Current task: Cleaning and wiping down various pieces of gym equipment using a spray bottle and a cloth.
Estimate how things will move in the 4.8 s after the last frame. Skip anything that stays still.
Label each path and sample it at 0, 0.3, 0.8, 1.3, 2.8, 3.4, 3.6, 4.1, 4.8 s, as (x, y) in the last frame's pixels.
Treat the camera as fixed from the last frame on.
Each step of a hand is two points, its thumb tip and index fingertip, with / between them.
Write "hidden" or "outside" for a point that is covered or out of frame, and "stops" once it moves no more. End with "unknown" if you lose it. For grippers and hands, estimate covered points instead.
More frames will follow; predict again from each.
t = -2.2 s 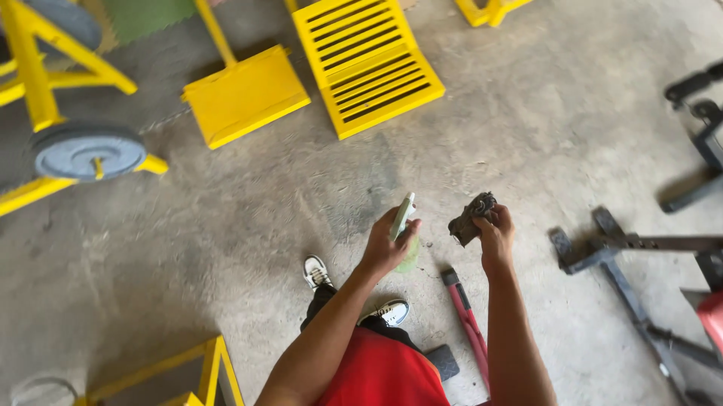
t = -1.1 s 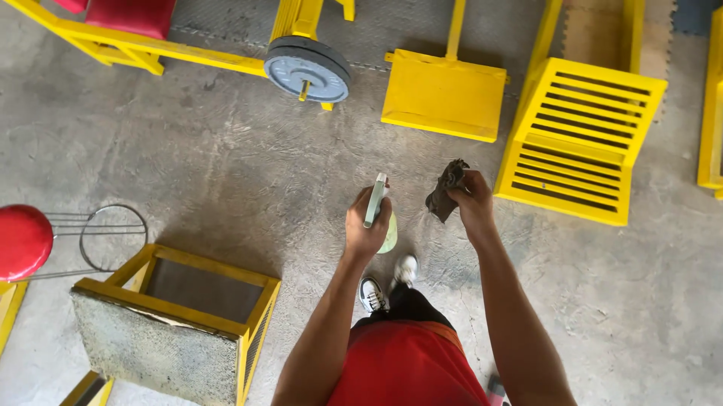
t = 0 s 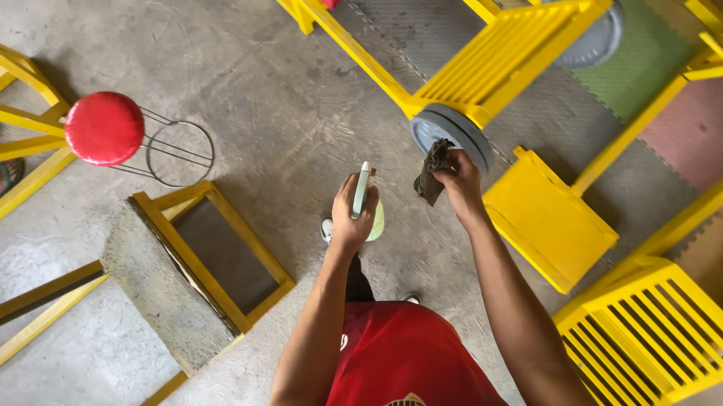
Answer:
pale green spray bottle: (366, 203) (294, 129) (259, 36) outside outside outside outside outside outside
dark grey cloth: (432, 171) (362, 101) (338, 22) outside outside outside outside outside outside
left hand: (372, 189)/(372, 171) (299, 115)/(300, 97) (265, 21)/(263, 10) outside outside outside outside outside outside
right hand: (436, 173)/(439, 160) (365, 100)/(369, 88) (339, 21)/(344, 11) outside outside outside outside outside outside

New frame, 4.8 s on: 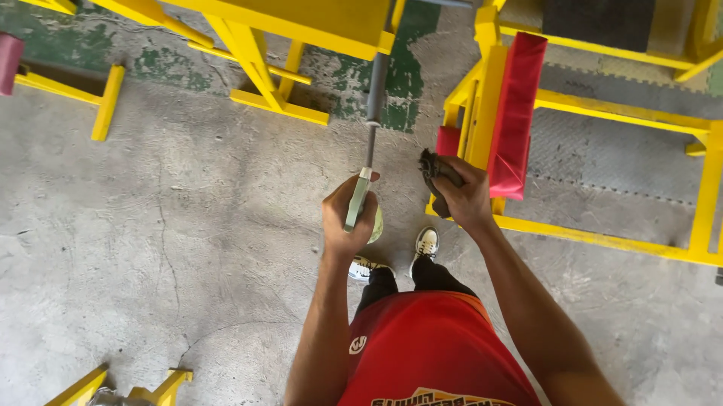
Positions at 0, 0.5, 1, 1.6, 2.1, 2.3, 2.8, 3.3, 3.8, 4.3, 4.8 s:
pale green spray bottle: (363, 209) (477, 190) (513, 186) (511, 184) (504, 192) (501, 182) (474, 152) (460, 145) (456, 130) (457, 114) (493, 129)
dark grey cloth: (436, 178) (523, 157) (557, 153) (515, 142) (516, 49) (505, 117) (508, 146) (504, 126) (470, 100) (449, 74) (494, 81)
left hand: (369, 193)/(373, 174) (485, 179)/(490, 166) (522, 171)/(518, 172) (518, 175)/(513, 163) (510, 185)/(500, 161) (508, 172)/(505, 161) (478, 144)/(478, 135) (467, 138)/(470, 131) (474, 128)/(477, 106) (470, 114)/(454, 82) (492, 103)/(485, 104)
right hand: (438, 178)/(434, 167) (526, 157)/(521, 146) (559, 152)/(555, 148) (512, 160)/(511, 138) (508, 69)/(509, 48) (506, 133)/(500, 120) (518, 156)/(511, 145) (505, 139)/(503, 130) (484, 95)/(476, 91) (444, 138)/(472, 89) (490, 122)/(496, 102)

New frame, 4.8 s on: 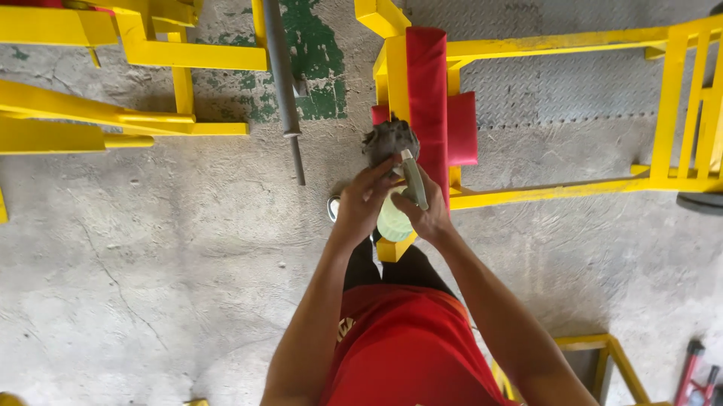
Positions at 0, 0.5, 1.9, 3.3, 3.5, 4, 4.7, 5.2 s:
pale green spray bottle: (402, 200) (415, 179) (412, 175) (413, 174) (414, 173) (415, 175) (420, 180) (417, 191)
dark grey cloth: (390, 141) (367, 129) (394, 157) (403, 86) (407, 66) (398, 168) (400, 147) (391, 242)
left hand: (388, 183)/(390, 160) (376, 138)/(370, 126) (397, 181)/(405, 169) (404, 92)/(400, 73) (398, 67)/(396, 43) (409, 184)/(406, 172) (415, 170)/(411, 155) (396, 257)/(395, 247)
right hand: (395, 196)/(400, 160) (420, 146)/(417, 131) (423, 147)/(409, 153) (424, 153)/(420, 135) (428, 151)/(421, 133) (430, 152)/(421, 132) (436, 155)/(432, 128) (420, 176)/(418, 153)

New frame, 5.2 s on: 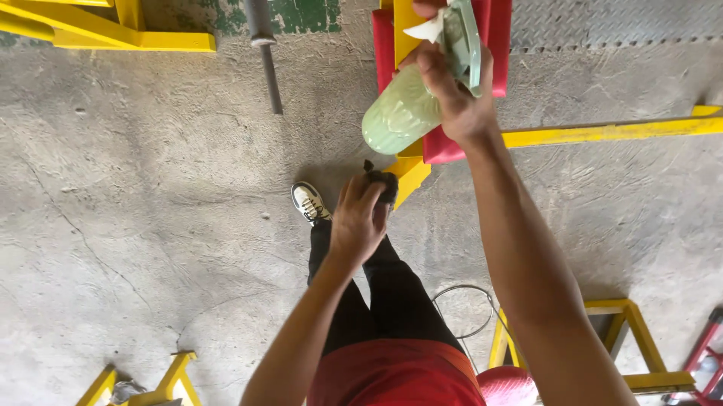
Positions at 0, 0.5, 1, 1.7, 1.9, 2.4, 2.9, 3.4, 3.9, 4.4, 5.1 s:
pale green spray bottle: (424, 88) (482, 236) (468, 237) (465, 240) (468, 241) (464, 247) (431, 245) (436, 247) (431, 242) (429, 245) (425, 260)
dark grey cloth: (382, 184) (390, 178) (413, 163) (405, 173) (407, 170) (360, 203) (372, 175) (374, 204) (390, 152) (380, 211) (380, 166)
left hand: (389, 206)/(387, 192) (415, 204)/(414, 183) (434, 181)/(428, 174) (425, 194)/(419, 189) (429, 198)/(422, 193) (357, 218)/(364, 204) (364, 167)/(379, 153) (356, 195)/(371, 173) (375, 173)/(389, 164) (357, 198)/(376, 184) (373, 175)/(386, 167)
right hand: (431, 56)/(430, 11) (488, 222)/(478, 210) (465, 220)/(460, 202) (463, 221)/(458, 209) (467, 224)/(463, 209) (463, 230)/(461, 214) (425, 230)/(421, 213) (433, 231)/(428, 219) (428, 228)/(424, 211) (423, 232)/(418, 216) (420, 244)/(414, 226)

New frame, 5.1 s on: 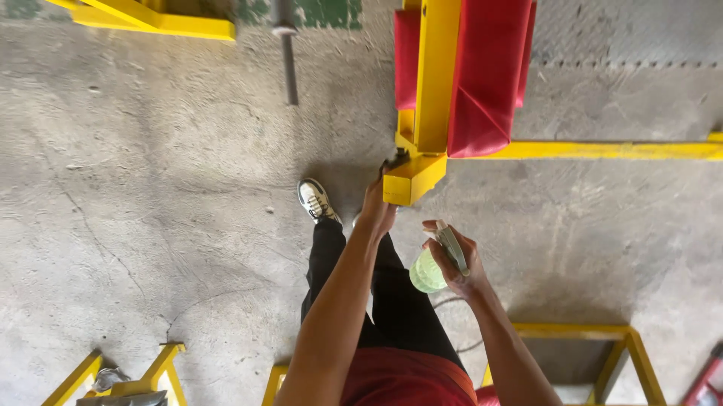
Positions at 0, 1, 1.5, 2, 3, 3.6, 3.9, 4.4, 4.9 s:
pale green spray bottle: (437, 259) (184, 342) outside outside outside outside outside outside outside
dark grey cloth: (394, 162) (108, 342) outside outside outside outside outside outside outside
left hand: (386, 170)/(400, 163) outside/(115, 360) outside outside outside outside outside outside outside
right hand: (433, 242)/(428, 224) (134, 346)/(147, 276) outside outside outside outside outside outside outside

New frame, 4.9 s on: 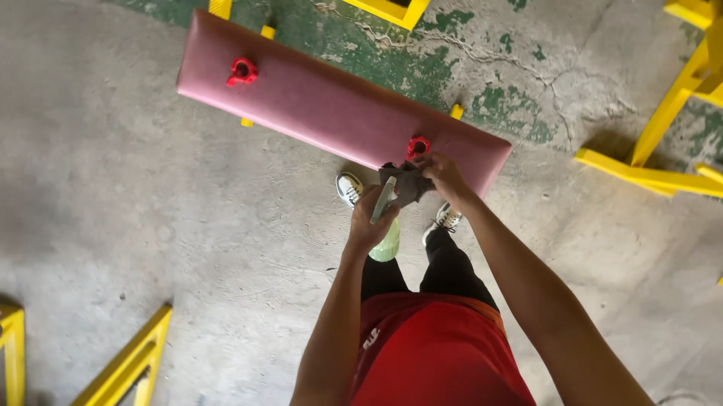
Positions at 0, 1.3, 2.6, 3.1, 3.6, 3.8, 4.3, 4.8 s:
pale green spray bottle: (384, 217) (321, 165) (320, 60) (314, 48) (226, 61) (206, 87) (233, 50) (283, 24)
dark grey cloth: (407, 184) (330, 125) (325, 25) (316, 12) (229, 27) (210, 54) (243, 18) outside
red barbell collar: (419, 147) (382, 103) outside outside stops
red barbell collar: (243, 71) (243, 71) (243, 71) (243, 71) (243, 71) (234, 68) (276, 32) outside
left hand: (398, 206)/(396, 192) (331, 154)/(330, 139) (327, 54)/(326, 39) (319, 38)/(317, 28) (232, 46)/(234, 38) (212, 71)/(217, 67) (239, 35)/(246, 32) (288, 13)/(292, 0)
right hand: (423, 174)/(414, 161) (367, 106)/(384, 89) outside outside (256, 54)/(250, 37) (231, 75)/(215, 41) (260, 27)/(265, 5) outside

